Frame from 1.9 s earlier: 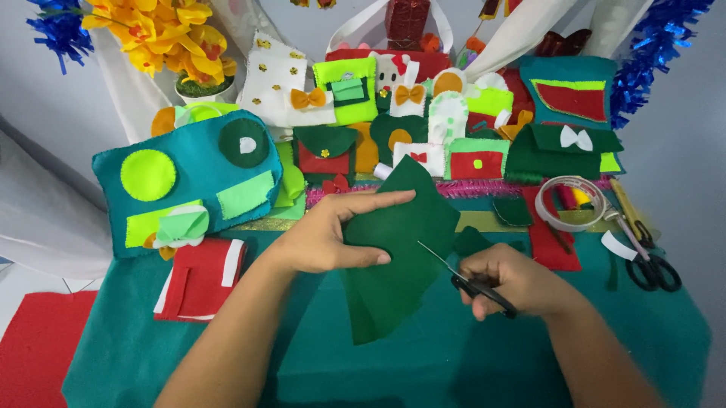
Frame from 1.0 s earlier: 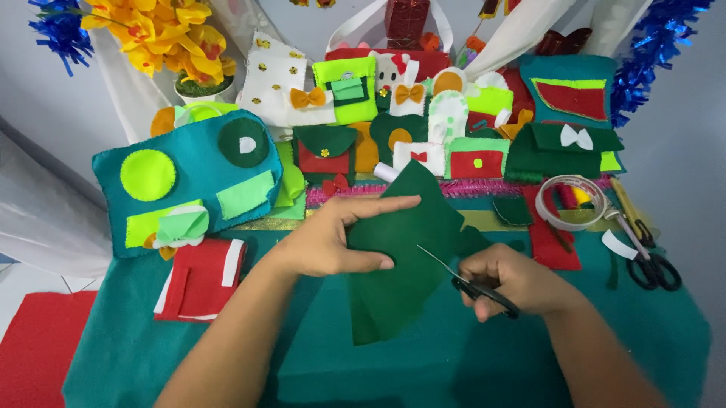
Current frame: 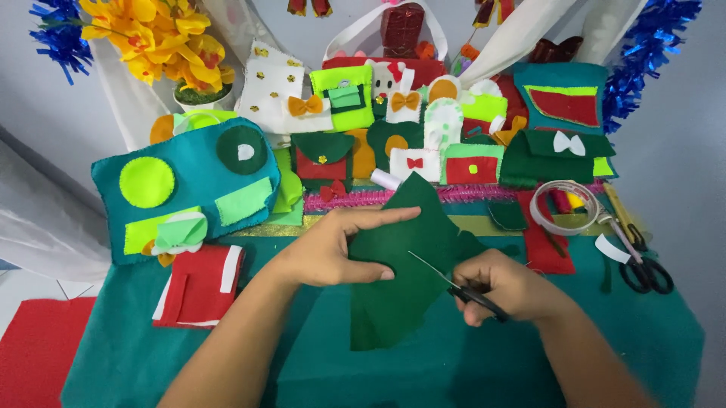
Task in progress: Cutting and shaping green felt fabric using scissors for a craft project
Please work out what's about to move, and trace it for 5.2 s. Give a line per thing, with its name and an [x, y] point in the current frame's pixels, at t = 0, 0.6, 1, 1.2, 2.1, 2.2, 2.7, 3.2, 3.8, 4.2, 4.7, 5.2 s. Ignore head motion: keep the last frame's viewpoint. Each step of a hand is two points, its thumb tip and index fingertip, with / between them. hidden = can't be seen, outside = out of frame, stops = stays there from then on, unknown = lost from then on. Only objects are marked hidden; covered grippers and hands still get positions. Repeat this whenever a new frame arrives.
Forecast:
small black-handled scissors: [458, 289] [458, 290] [454, 288] [455, 289] [453, 286] [453, 286] [452, 285] [453, 285] [456, 286] [508, 244] [450, 290] [457, 287]
left hand: [394, 275]/[419, 210] [399, 275]/[425, 213] [403, 282]/[430, 221] [398, 279]/[425, 219] [399, 274]/[424, 206] [398, 273]/[422, 206] [395, 276]/[419, 204] [395, 274]/[420, 204] [399, 278]/[423, 207] [397, 271]/[415, 200] [402, 283]/[425, 211] [403, 282]/[427, 210]
right hand: [456, 321]/[465, 308] [458, 317]/[460, 313] [441, 317]/[453, 312] [441, 317]/[448, 312] [437, 315]/[456, 306] [437, 315]/[458, 307] [436, 312]/[451, 307] [440, 314]/[459, 305] [447, 312]/[456, 310] [493, 261]/[493, 251] [444, 316]/[449, 309] [457, 318]/[454, 307]

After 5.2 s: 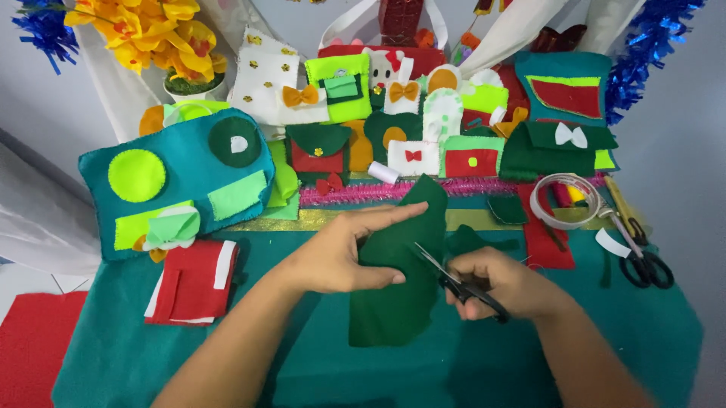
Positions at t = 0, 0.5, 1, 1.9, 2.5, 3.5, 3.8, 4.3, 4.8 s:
small black-handled scissors: [456, 283] [447, 283] [438, 286] [432, 282] [435, 282] [430, 284] [432, 283] [432, 285] [468, 246]
left hand: [402, 279]/[426, 204] [413, 287]/[437, 215] [410, 281]/[435, 222] [406, 278]/[435, 226] [405, 275]/[434, 212] [403, 281]/[432, 209] [404, 279]/[434, 207] [404, 285]/[433, 214] [390, 258]/[410, 185]
right hand: [456, 315]/[453, 304] [443, 313]/[448, 305] [436, 316]/[440, 311] [430, 313]/[430, 305] [445, 316]/[435, 309] [438, 319]/[432, 305] [440, 317]/[435, 306] [433, 319]/[433, 304] [464, 274]/[450, 266]

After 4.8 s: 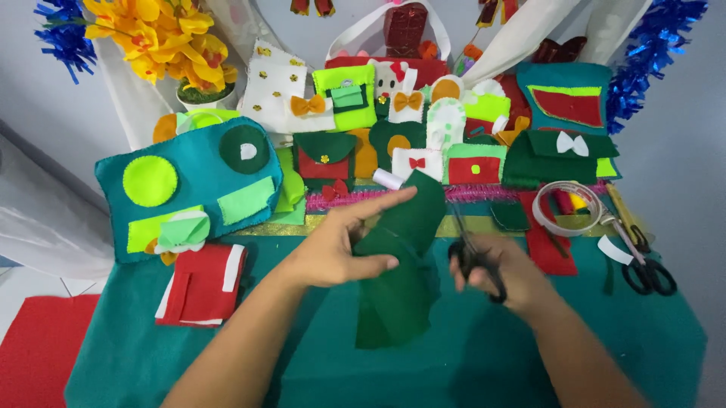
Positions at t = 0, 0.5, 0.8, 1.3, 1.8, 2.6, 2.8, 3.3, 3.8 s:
small black-handled scissors: [468, 250] [479, 283] [428, 301] [392, 310] stops
large dark green felt sheet: [399, 263] [304, 284] [321, 328] stops
dark green felt rectangle: hidden hidden [294, 204] [292, 198] [351, 225] [361, 219] [362, 218] [365, 221] [373, 235]
small irregular green felt scrap: [471, 245] [471, 245] [471, 245] [471, 245] [471, 245] [503, 216] [609, 213] hidden hidden
thin green felt strip: hidden [397, 265] [397, 265] [394, 273] [398, 277] [488, 228] hidden hidden hidden
left hand: [393, 262]/[413, 191] [280, 239]/[278, 192] [299, 215]/[289, 193] [278, 191]/[230, 176] [363, 240]/[335, 208] [366, 248]/[345, 203] [368, 243]/[348, 205] [372, 249]/[355, 204] [375, 252]/[360, 206]
right hand: [466, 278]/[452, 271] [486, 313]/[474, 276] [448, 324]/[431, 304] [412, 289]/[414, 287] [417, 288]/[418, 282] [511, 229]/[513, 220] [613, 233]/[623, 220] [532, 253]/[542, 251] [534, 253]/[532, 251]

